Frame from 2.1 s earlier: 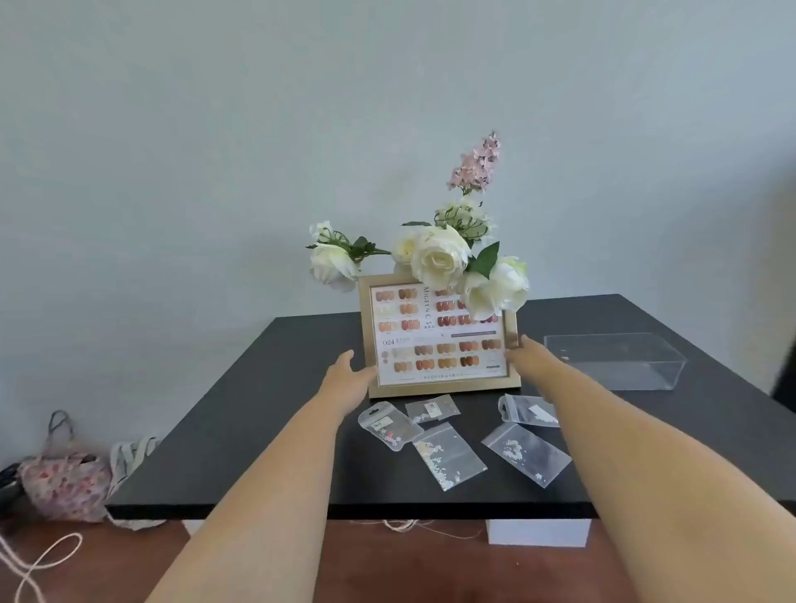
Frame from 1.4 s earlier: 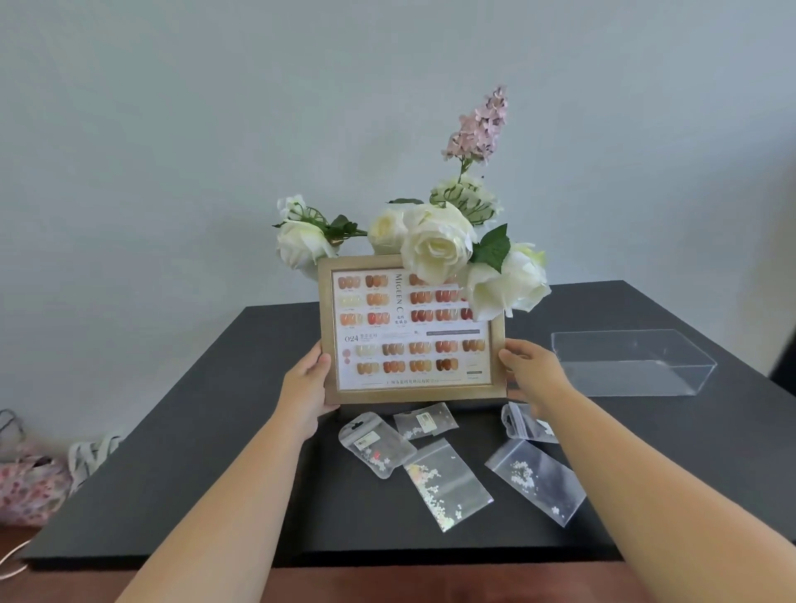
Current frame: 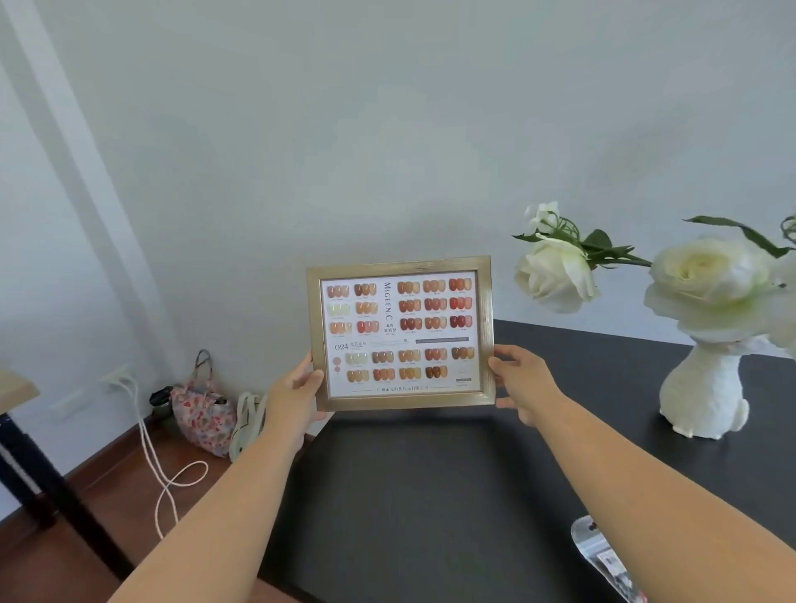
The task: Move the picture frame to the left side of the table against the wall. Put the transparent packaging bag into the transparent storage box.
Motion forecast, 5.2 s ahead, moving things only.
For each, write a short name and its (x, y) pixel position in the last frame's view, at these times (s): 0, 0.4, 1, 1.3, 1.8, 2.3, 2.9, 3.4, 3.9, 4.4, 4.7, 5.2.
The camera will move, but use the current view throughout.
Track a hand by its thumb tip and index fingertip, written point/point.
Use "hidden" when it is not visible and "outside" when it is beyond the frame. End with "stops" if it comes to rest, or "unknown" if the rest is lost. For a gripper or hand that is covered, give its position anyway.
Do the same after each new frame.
gold picture frame with nail color chart: (400, 334) (441, 312) (472, 279) (484, 293) (482, 293) (485, 299) stops
rounded clear pouch with pink charms: (607, 558) (607, 558) (607, 558) (607, 558) (607, 558) (607, 558) (607, 558) (614, 547) (632, 540) outside outside outside
small clear bag with white label: hidden hidden hidden hidden hidden hidden (696, 557) (694, 549) (710, 545) outside outside outside
left hand: (323, 367)/(316, 347) (370, 340)/(361, 325) (410, 297)/(402, 280) (415, 311)/(411, 297) (419, 337)/(406, 310) (442, 362)/(430, 337) (543, 465)/(546, 457) (654, 597)/(587, 488) (637, 569)/(637, 554) outside outside outside
right hand: (488, 356)/(485, 348) (520, 334)/(517, 327) (552, 338)/(554, 338) (553, 327)/(555, 319) (555, 344)/(557, 336) (564, 368)/(554, 355) (616, 443)/(604, 432) (729, 589)/(705, 522) (752, 601)/(724, 504) outside outside outside

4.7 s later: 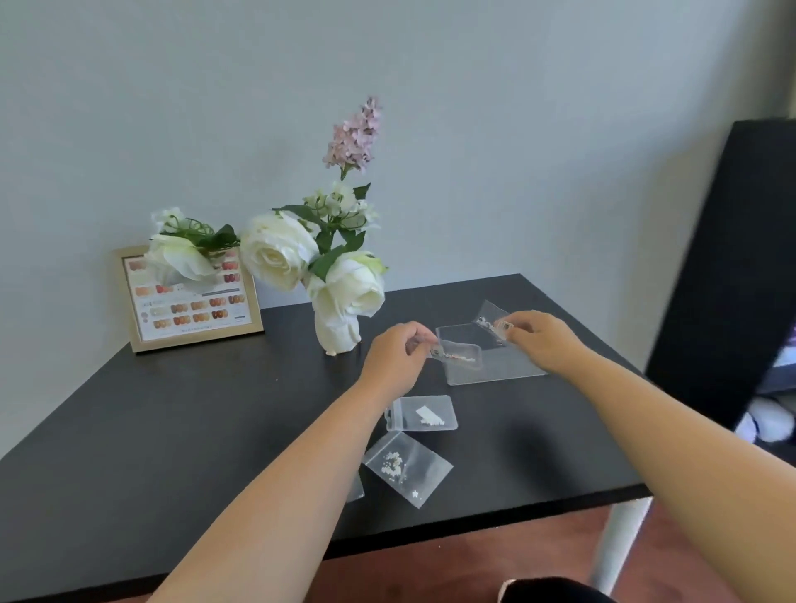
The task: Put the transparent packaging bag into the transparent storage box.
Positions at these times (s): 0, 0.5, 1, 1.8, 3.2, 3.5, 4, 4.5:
rounded clear pouch with pink charms: (454, 354) (493, 330) (479, 367) stops
small clear bag with white label: (493, 321) (517, 362) (517, 362) (517, 362) hidden hidden hidden hidden
clear zip bag with iridescent sequins: (354, 489) (354, 489) (354, 489) (330, 476) (479, 331) (464, 337) stops
clear zip bag with white flower charms: (408, 468) (408, 468) (408, 468) (408, 468) (408, 468) (408, 468) (408, 468) (419, 438)
rounded clear pouch with white pieces: (422, 414) (422, 414) (422, 414) (413, 414) (512, 355) stops
left hand: (428, 341)/(437, 344) (465, 327)/(474, 320) (456, 333)/(461, 324) (342, 491)/(348, 423) (466, 327)/(476, 312) (451, 334)/(449, 315) (434, 422)/(434, 398) (417, 457)/(406, 430)
right hand: (509, 331)/(494, 330) (541, 334)/(515, 340) (533, 336)/(519, 327) (422, 434)/(419, 387) (532, 331)/(514, 326) (538, 337)/(534, 327) (544, 338)/(529, 331) (545, 338)/(530, 332)

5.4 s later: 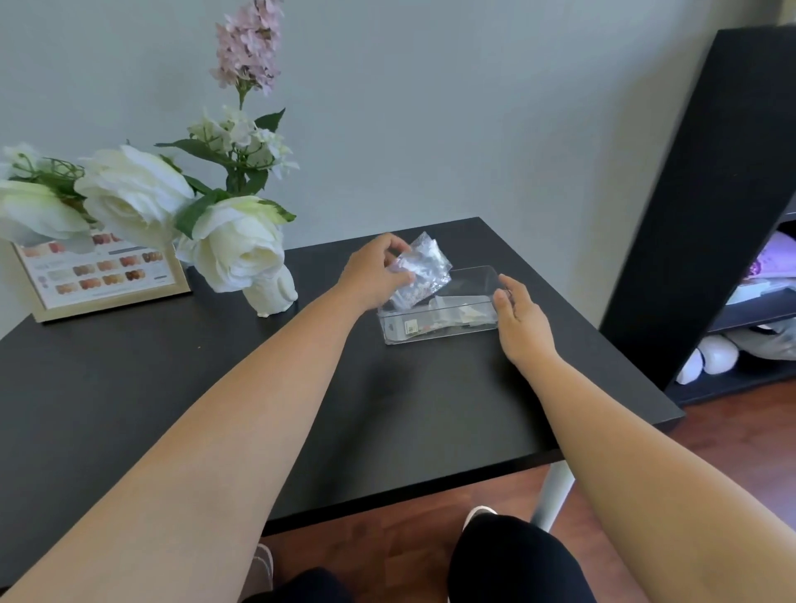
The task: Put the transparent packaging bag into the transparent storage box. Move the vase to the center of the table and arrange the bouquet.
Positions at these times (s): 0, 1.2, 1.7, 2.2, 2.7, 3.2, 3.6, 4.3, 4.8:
white ceramic vase: (271, 295) (271, 295) (271, 295) (271, 295) (264, 285) (241, 279) stops
bouquet of white roses and pink lilac: (193, 201) (193, 201) (193, 201) (193, 201) (222, 192) (222, 186) (222, 186) (182, 152) (188, 159)
left hand: (412, 277)/(412, 257) (405, 282)/(388, 261) (257, 329)/(265, 329) (224, 298)/(230, 289) (246, 299)/(243, 279) (237, 300)/(236, 279) (121, 245)/(86, 227) (87, 146)/(43, 134) (148, 149)/(114, 107)
right hand: (501, 292)/(502, 277) (506, 290)/(505, 273) (348, 330)/(330, 323) (295, 297)/(299, 298) (288, 294)/(297, 289) (280, 295)/(268, 278) (190, 283)/(181, 271) (213, 147)/(190, 116) (189, 138)/(180, 124)

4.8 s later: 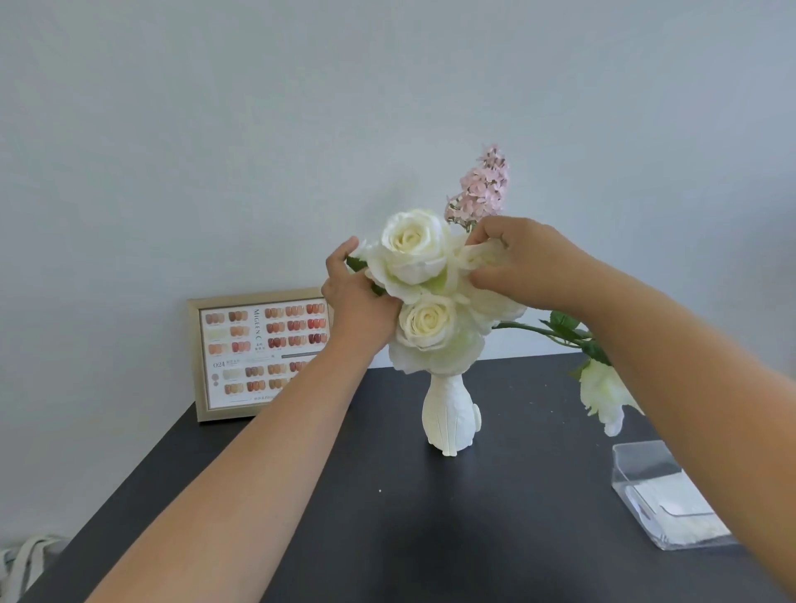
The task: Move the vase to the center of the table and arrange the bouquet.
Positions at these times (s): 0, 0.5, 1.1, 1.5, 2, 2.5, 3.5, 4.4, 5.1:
bouquet of white roses and pink lilac: (445, 288) (439, 299) (455, 305) stops
left hand: (410, 277)/(404, 240) (382, 307)/(387, 262) (411, 272)/(414, 259) (417, 279)/(417, 267) (414, 278)/(406, 259) (421, 274)/(430, 261) (369, 302)/(390, 291) (413, 266)/(416, 250) (404, 296)/(411, 264)
right hand: (472, 273)/(465, 258) (494, 301)/(486, 264) (633, 408)/(634, 318) (601, 363)/(616, 314) (574, 247)/(587, 235) (500, 301)/(491, 294) (523, 268)/(502, 283) (475, 231)/(485, 250) (438, 262)/(434, 266)

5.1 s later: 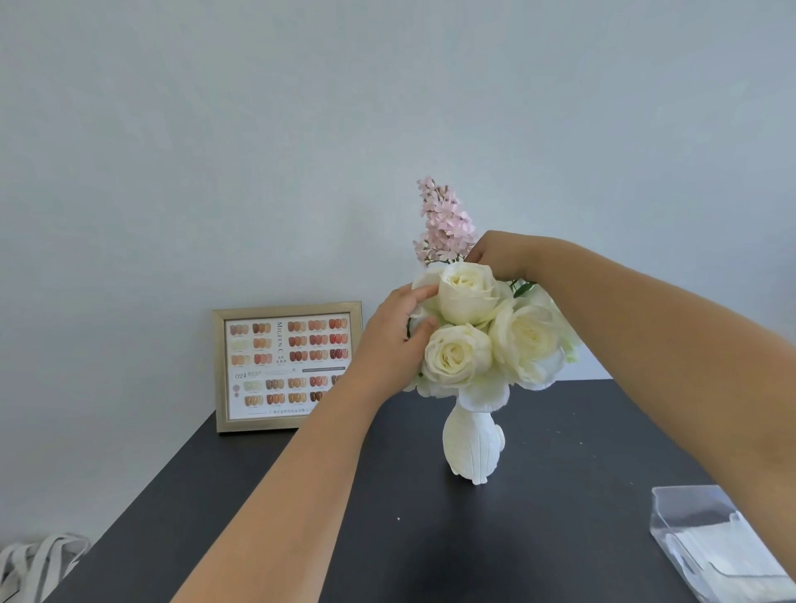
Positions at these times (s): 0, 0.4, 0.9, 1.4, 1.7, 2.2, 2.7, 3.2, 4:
white ceramic vase: (473, 444) (473, 444) (473, 444) (473, 444) (473, 444) (473, 444) (473, 444) (474, 438) (463, 397)
bouquet of white roses and pink lilac: (485, 326) (480, 325) (486, 329) (482, 334) (482, 331) (480, 330) (477, 327) (469, 328) (460, 304)
left hand: (432, 318)/(439, 286) (428, 319)/(437, 287) (473, 297)/(484, 282) (454, 311)/(456, 310) (449, 298)/(461, 286) (400, 334)/(394, 309) (406, 361)/(409, 343) (461, 448)/(450, 409) (452, 407)/(441, 377)
right hand: (466, 283)/(462, 287) (471, 290)/(478, 292) (475, 288)/(475, 294) (470, 292)/(469, 294) (465, 272)/(470, 278) (560, 323)/(537, 319) (555, 367)/(534, 359) (488, 453)/(488, 420) (476, 406)/(478, 379)

